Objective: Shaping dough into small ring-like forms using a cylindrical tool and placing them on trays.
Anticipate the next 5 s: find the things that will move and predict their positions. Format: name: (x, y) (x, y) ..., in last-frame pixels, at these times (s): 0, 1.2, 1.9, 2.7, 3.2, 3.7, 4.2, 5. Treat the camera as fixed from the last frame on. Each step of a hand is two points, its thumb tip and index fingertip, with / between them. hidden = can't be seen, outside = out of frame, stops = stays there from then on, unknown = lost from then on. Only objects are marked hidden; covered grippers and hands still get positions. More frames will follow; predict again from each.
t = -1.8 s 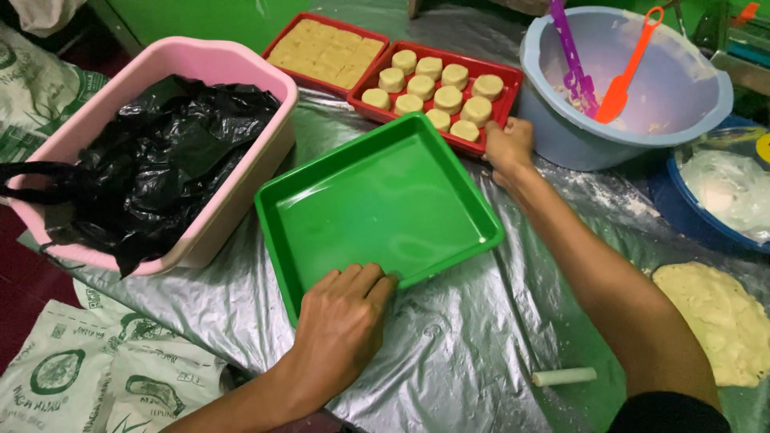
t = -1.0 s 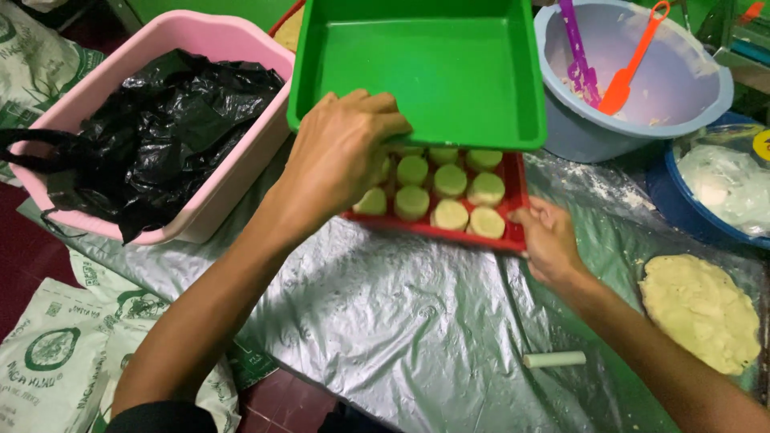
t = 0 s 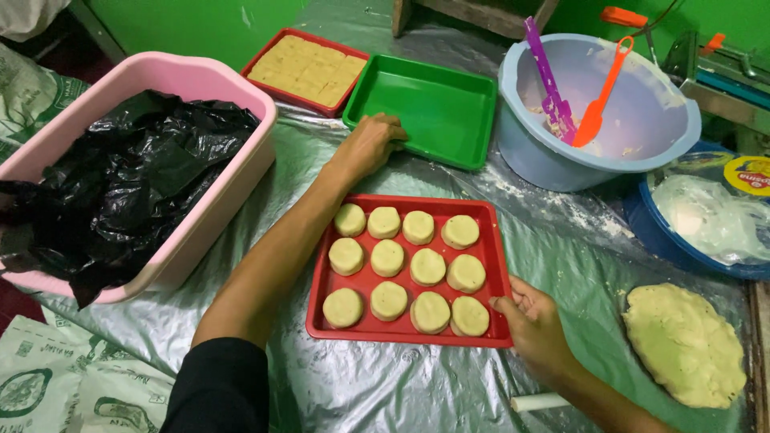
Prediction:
red tray of dough rounds: (409, 269) (345, 189) (338, 193) stops
round dough piece: (466, 273) (395, 216) (384, 222) (394, 226) (534, 283) hidden hidden (555, 311)
white cylindrical tool: (540, 402) (540, 402) (540, 402) (540, 402) (540, 402) (540, 402) (540, 402) (570, 347)
left hand: (395, 145)/(403, 140) (401, 275)/(392, 269) (502, 378)/(478, 363) (483, 337)/(471, 327) (488, 299)/(479, 284) (543, 341)/(573, 290) (551, 364)/(565, 299) (535, 330)/(564, 289)
right hand: (496, 301)/(496, 271) (420, 239)/(414, 229) (396, 225)/(392, 203) (392, 241)/(392, 209) (533, 285)/(531, 258) (580, 287)/(577, 268) (599, 347)/(583, 332) (579, 371)/(569, 356)

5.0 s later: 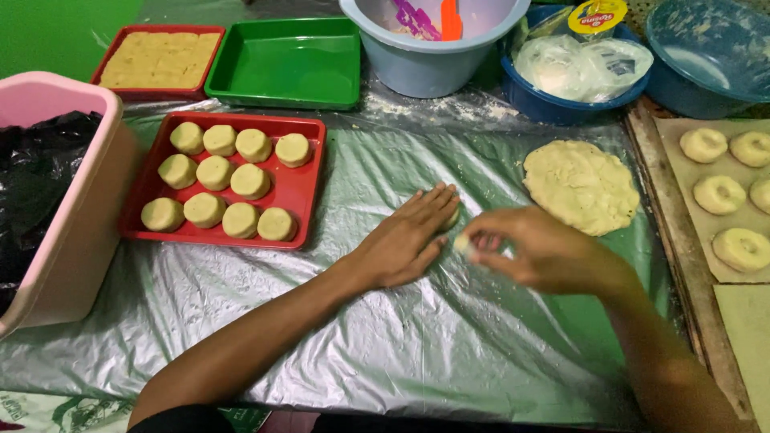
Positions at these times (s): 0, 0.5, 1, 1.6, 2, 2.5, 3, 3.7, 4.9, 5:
white cylindrical tool: (469, 243) (455, 188) (459, 187) (450, 194) (447, 196) (440, 190) (450, 187) (447, 193) stops
left hand: (442, 241)/(457, 197) (438, 232)/(438, 178) (437, 218)/(434, 180) (442, 226)/(440, 199) (441, 224)/(441, 201) (431, 196)/(428, 176) (426, 190)/(425, 165) (419, 201)/(435, 186) (445, 205)/(451, 193) (446, 205)/(451, 193)
right hand: (478, 260)/(470, 251) (455, 194)/(455, 163) (458, 190)/(459, 155) (453, 194)/(446, 172) (451, 197)/(451, 174) (455, 203)/(448, 183) (451, 198)/(451, 164) (446, 188)/(442, 172) (443, 193)/(446, 181) (442, 193)/(444, 182)

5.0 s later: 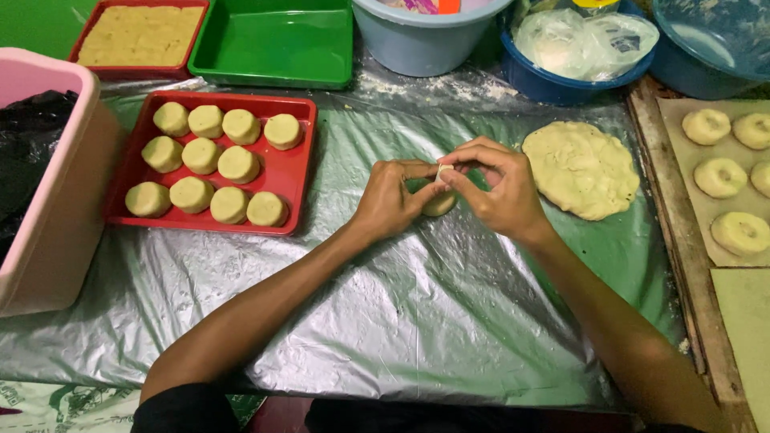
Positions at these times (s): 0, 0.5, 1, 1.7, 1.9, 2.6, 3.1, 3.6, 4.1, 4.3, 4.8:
white cylindrical tool: (444, 176) (444, 180) (443, 181) (438, 178) (436, 183) (438, 184) (439, 184) (439, 182) (482, 162) (482, 165) (473, 207)
left hand: (442, 189)/(447, 176) (441, 189)/(444, 176) (443, 193)/(444, 176) (438, 191)/(440, 176) (442, 210)/(439, 166) (439, 221)/(435, 157) (438, 221)/(435, 159) (437, 219)/(436, 160) (439, 217)/(430, 193) (442, 215)/(435, 196) (440, 205)/(428, 186)
right hand: (438, 176)/(441, 164) (437, 180)/(440, 168) (439, 178)/(442, 167) (434, 180)/(435, 168) (434, 177)/(428, 167) (433, 184)/(432, 171) (432, 186)/(434, 168) (428, 194)/(436, 172) (488, 131)/(491, 125) (486, 139)/(492, 133) (464, 180)/(469, 173)

